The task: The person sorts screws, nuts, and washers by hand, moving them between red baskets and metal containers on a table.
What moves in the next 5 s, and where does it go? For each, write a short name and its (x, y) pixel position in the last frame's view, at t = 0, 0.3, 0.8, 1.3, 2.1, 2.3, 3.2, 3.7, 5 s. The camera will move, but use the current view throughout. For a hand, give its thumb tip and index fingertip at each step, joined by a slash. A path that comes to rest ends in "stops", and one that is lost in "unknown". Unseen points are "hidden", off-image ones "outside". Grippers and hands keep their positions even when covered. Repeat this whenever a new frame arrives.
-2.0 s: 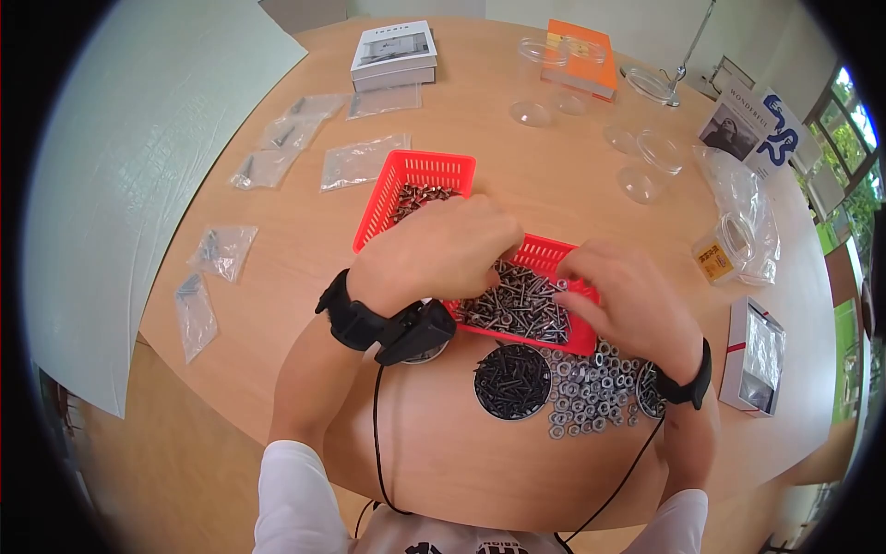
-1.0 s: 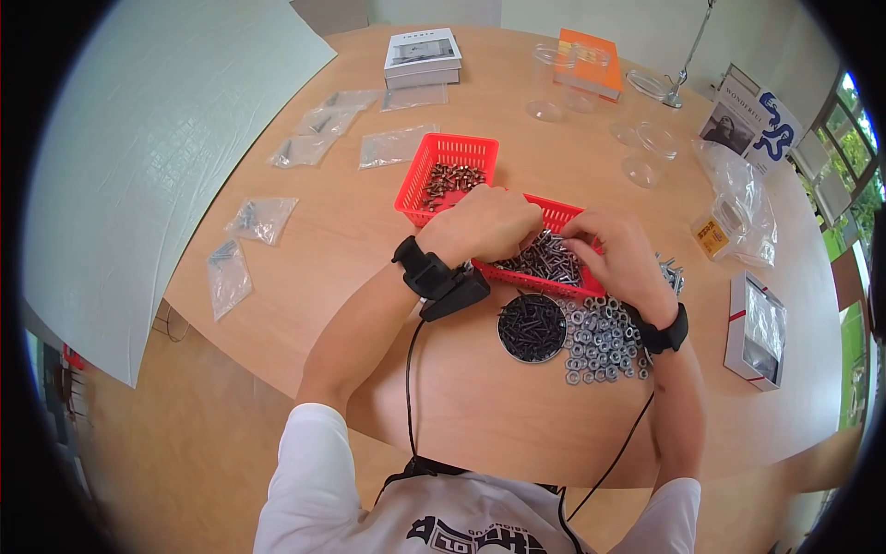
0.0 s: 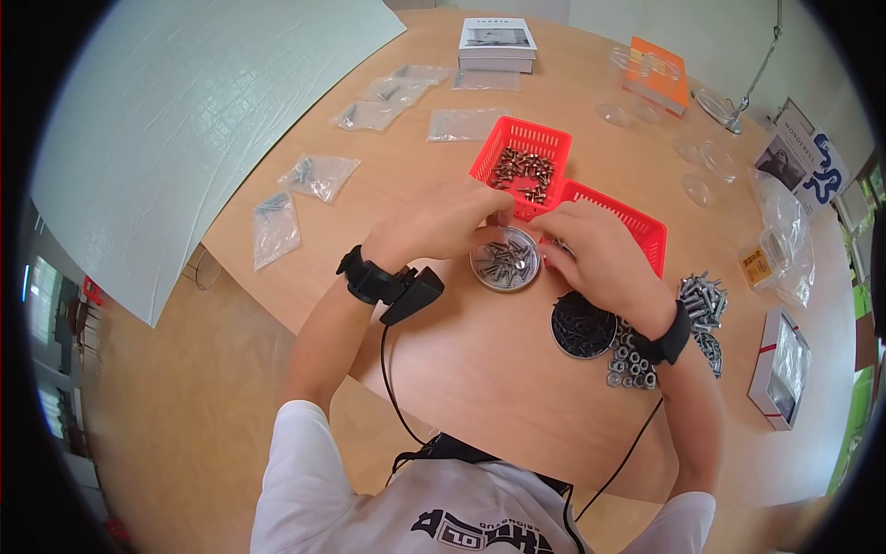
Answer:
silver screw: hidden hidden hidden hidden hidden hidden (552, 222) (503, 243) hidden
left hand: (494, 233)/(495, 222) (540, 222)/(543, 210) (555, 229)/(558, 226) (533, 207)/(533, 199) (547, 215)/(550, 209) (565, 240)/(567, 231) (539, 217)/(541, 208) (493, 245)/(505, 233) (561, 236)/(567, 228)
right hand: (544, 244)/(542, 232) (607, 229)/(603, 205) (598, 249)/(598, 242) (607, 229)/(612, 222) (593, 226)/(588, 207) (601, 245)/(599, 230) (595, 259)/(590, 249) (559, 227)/(562, 224) (584, 243)/(594, 235)

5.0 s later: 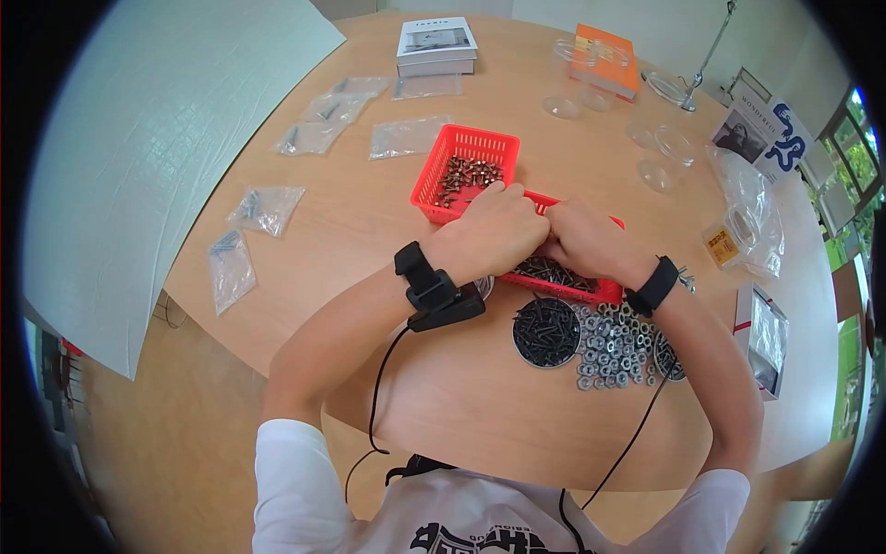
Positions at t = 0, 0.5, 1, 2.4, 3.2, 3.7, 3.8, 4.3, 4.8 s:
silver screw: hidden hidden hidden hidden (441, 234) (442, 244) (445, 243) (525, 254) (574, 258)
left hand: (514, 246)/(519, 238) (485, 237)/(486, 232) (463, 248)/(463, 242) (517, 256)/(520, 255) (433, 244)/(437, 230) (433, 251)/(437, 239) (437, 248)/(441, 237) (515, 261)/(519, 249) (563, 264)/(565, 250)
right hand: (539, 251)/(548, 241) (529, 260)/(535, 252) (531, 255)/(529, 249) (582, 243)/(582, 236) (515, 235)/(517, 223) (494, 237)/(498, 229) (510, 230)/(509, 222) (618, 195)/(598, 202) (639, 263)/(641, 211)

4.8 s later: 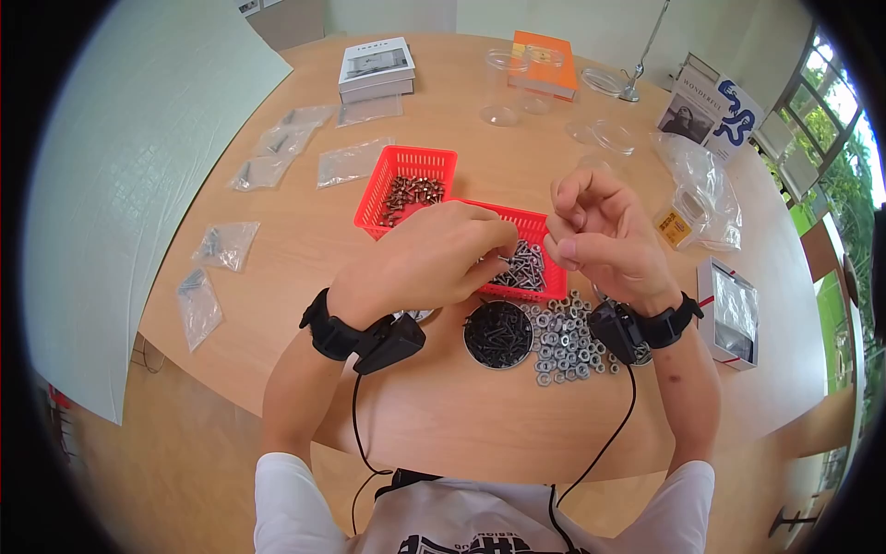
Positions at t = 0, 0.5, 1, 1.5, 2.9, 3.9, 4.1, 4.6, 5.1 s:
left hand: (495, 266)/(496, 252) (474, 251)/(476, 237) (454, 241)/(468, 235) (462, 236)/(466, 236) (369, 268)/(366, 262) (446, 227)/(447, 223) (451, 238)/(450, 233) (475, 245)/(469, 249) (469, 255)/(468, 247)
right hand: (561, 254)/(557, 204) (565, 233)/(548, 206) (514, 272)/(499, 256) (508, 267)/(505, 260) (410, 264)/(409, 259) (486, 249)/(488, 245) (500, 249)/(498, 246) (518, 253)/(515, 245) (514, 257)/(510, 251)

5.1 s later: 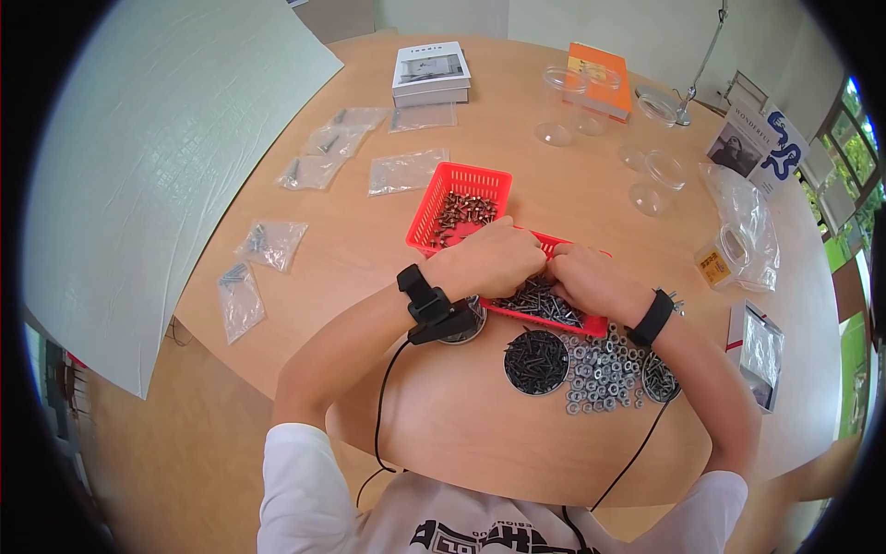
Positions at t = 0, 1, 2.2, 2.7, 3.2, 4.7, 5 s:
silver screw: hidden (491, 256) (446, 288) (440, 288) (425, 281) hidden hidden
silver screw: hidden hidden (521, 270) (453, 284) (441, 279) hidden hidden
left hand: (516, 282)/(516, 275) (480, 265)/(482, 253) (434, 290)/(436, 281) (428, 295)/(430, 285) (412, 292)/(414, 279) (483, 279)/(487, 267) (508, 273)/(507, 269)
right hand: (559, 288)/(556, 281) (547, 291)/(551, 283) (526, 276)/(538, 276) (463, 292)/(472, 285) (450, 288)/(461, 280) (554, 279)/(552, 266) (545, 298)/(547, 281)

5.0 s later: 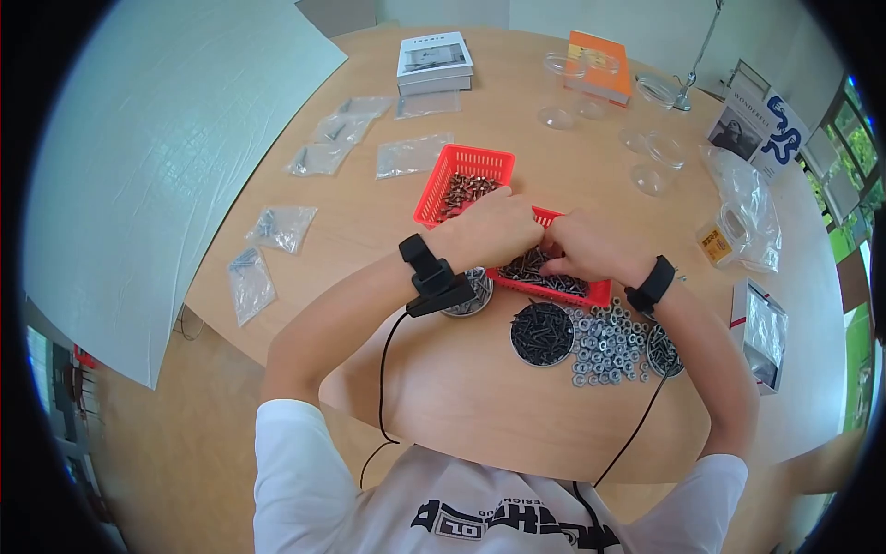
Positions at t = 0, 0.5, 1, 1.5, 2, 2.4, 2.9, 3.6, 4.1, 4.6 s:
silver screw: hidden hidden (524, 239) (469, 246) hidden hidden hidden hidden hidden hidden
silver screw: hidden hidden hidden hidden hidden hidden hidden (578, 243) (589, 235) (602, 235)
silver screw: hidden hidden hidden hidden hidden hidden hidden (541, 261) (537, 233) (537, 235)
left hand: (513, 248)/(512, 244) (522, 249)/(526, 246) (469, 240)/(478, 225) (441, 254)/(447, 235) (436, 252)/(441, 233) (468, 249)/(475, 233) (517, 266)/(527, 250) (528, 260)/(539, 255) (524, 236)/(530, 230) (521, 233)/(529, 229)
right hand: (549, 271)/(551, 254) (547, 262)/(545, 256) (536, 243)/(538, 238) (482, 244)/(486, 240) (455, 252)/(459, 245) (528, 250)/(524, 235) (551, 273)/(552, 259) (589, 243)/(588, 238) (601, 233)/(600, 229) (616, 234)/(615, 231)

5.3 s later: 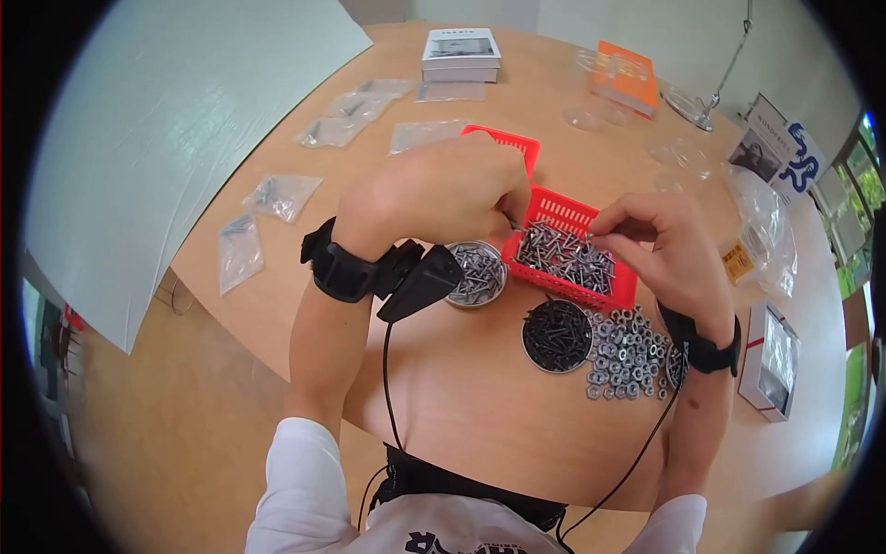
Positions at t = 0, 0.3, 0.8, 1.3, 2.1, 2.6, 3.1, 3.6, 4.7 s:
silver screw: (588, 237) (523, 226) (469, 233) hidden hidden hidden hidden hidden hidden
silver screw: (519, 229) (479, 231) hidden hidden hidden hidden hidden hidden hidden
silver screw: hidden hidden hidden hidden hidden hidden (578, 236) (514, 234) hidden
left hand: (496, 235)/(503, 226) (453, 237)/(459, 224) (437, 176)/(444, 173) (439, 186)/(449, 177) (534, 249)/(547, 233) (559, 270)/(567, 262) (548, 236)/(555, 234) (469, 189)/(477, 186) (511, 209)/(520, 207)
right hand: (607, 241)/(603, 231) (546, 239)/(539, 227) (488, 233)/(482, 225) (492, 237)/(486, 227) (592, 240)/(585, 224) (587, 237)/(587, 234) (596, 229)/(592, 227) (536, 234)/(533, 226) (590, 227)/(584, 209)

